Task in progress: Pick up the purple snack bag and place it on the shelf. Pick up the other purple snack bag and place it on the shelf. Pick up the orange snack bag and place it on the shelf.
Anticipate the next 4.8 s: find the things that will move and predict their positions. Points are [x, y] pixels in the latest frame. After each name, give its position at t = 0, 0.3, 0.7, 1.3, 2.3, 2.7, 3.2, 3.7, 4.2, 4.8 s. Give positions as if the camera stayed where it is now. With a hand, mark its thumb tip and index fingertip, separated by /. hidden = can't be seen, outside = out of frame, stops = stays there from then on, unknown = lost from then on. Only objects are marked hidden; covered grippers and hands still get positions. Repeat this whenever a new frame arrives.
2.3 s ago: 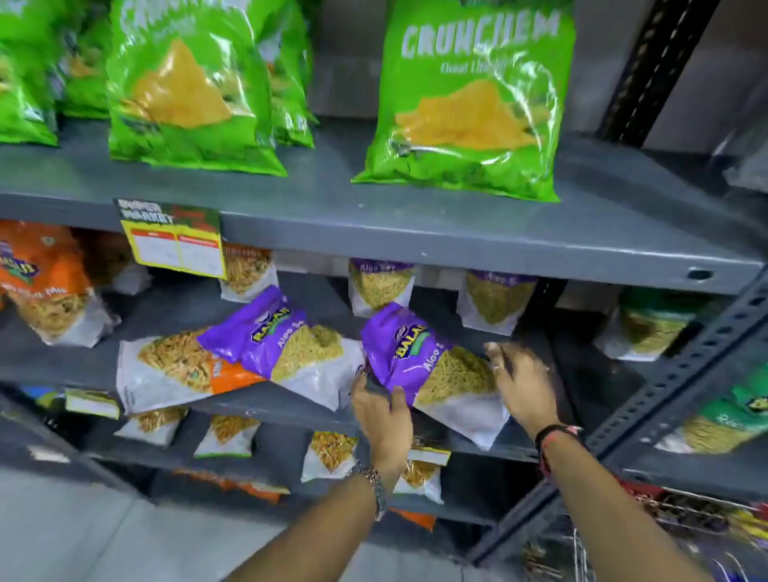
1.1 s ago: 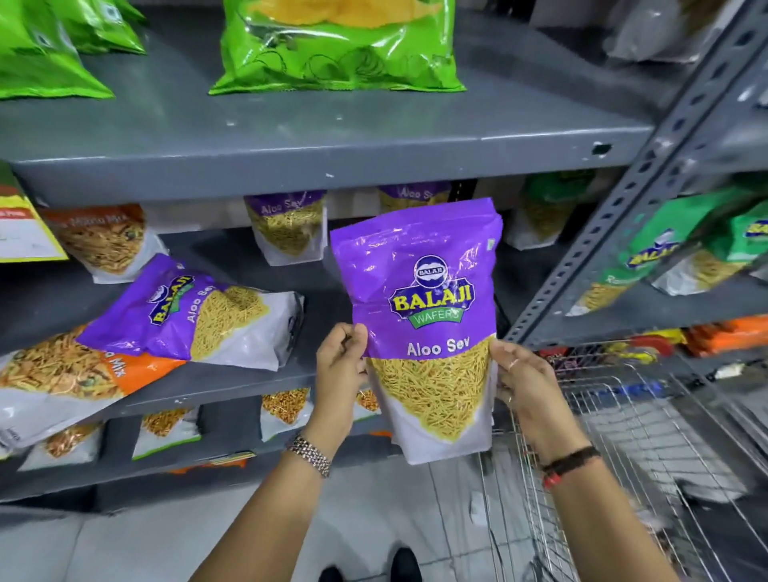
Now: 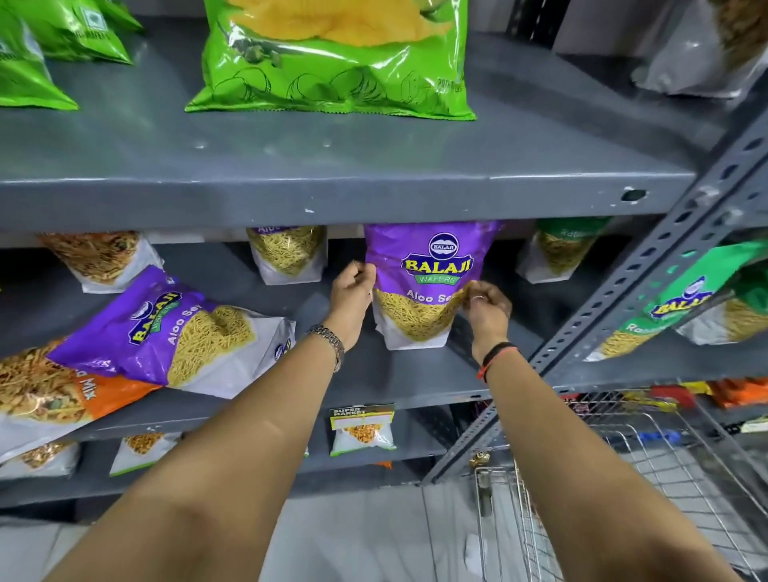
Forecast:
purple Aloo Sev snack bag: [178, 335] [178, 335] [178, 335] [191, 348] [306, 412] [278, 300] [279, 292] stops
orange Tikha Mitha Mix snack bag: [48, 396] [48, 396] [48, 396] [48, 396] [48, 396] [48, 396] [48, 396] [48, 396] [31, 394] [52, 550]
left hand: [376, 270]/[378, 278] [317, 318]/[330, 312] [184, 392]/[213, 398] [166, 383]/[180, 384] [230, 411]/[236, 428] [219, 307]/[219, 314] [197, 311]/[203, 301] [3, 327]/[26, 318] [34, 350]/[51, 365] [52, 503]/[53, 519]
right hand: [468, 292]/[467, 287] [443, 356]/[441, 345] [299, 314]/[295, 313] [241, 321]/[255, 339] [380, 450]/[369, 457] [349, 318]/[342, 320] [339, 333]/[345, 323] [139, 403]/[137, 402] [107, 440]/[94, 428] [154, 574]/[143, 573]

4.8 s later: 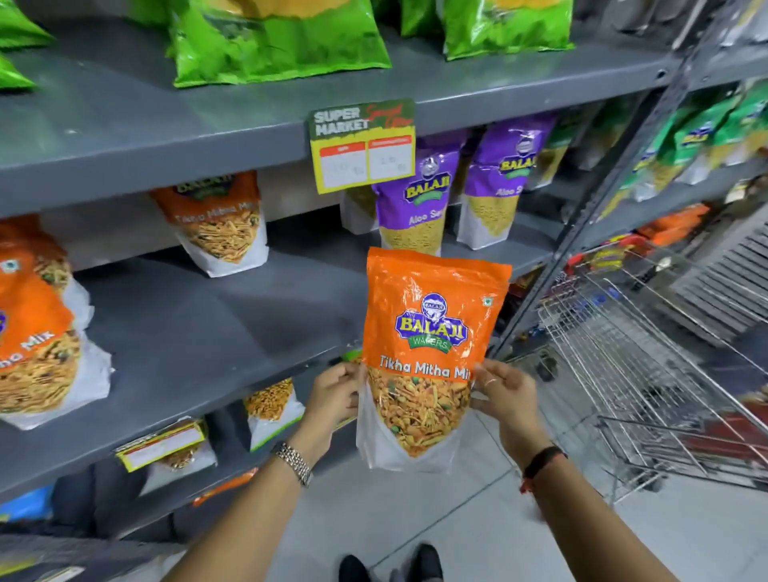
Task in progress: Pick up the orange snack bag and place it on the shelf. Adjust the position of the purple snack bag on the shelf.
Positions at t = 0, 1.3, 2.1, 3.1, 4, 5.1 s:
purple Aloo Sev snack bag: [418, 202] [418, 202] [418, 202] [418, 202] [403, 213] [395, 218]
orange Tikha Mitha Mix snack bag: [424, 360] [262, 263] [235, 267] [227, 274] stops
left hand: [367, 369]/[371, 379] [216, 289]/[221, 286] [179, 310]/[196, 302] [336, 268]/[348, 273] [374, 243]/[376, 246] [469, 204]/[467, 210]
right hand: [474, 362]/[464, 367] [311, 249]/[306, 252] [287, 284]/[276, 284] [452, 250]/[458, 237] [426, 249]/[423, 229] [514, 226]/[508, 200]

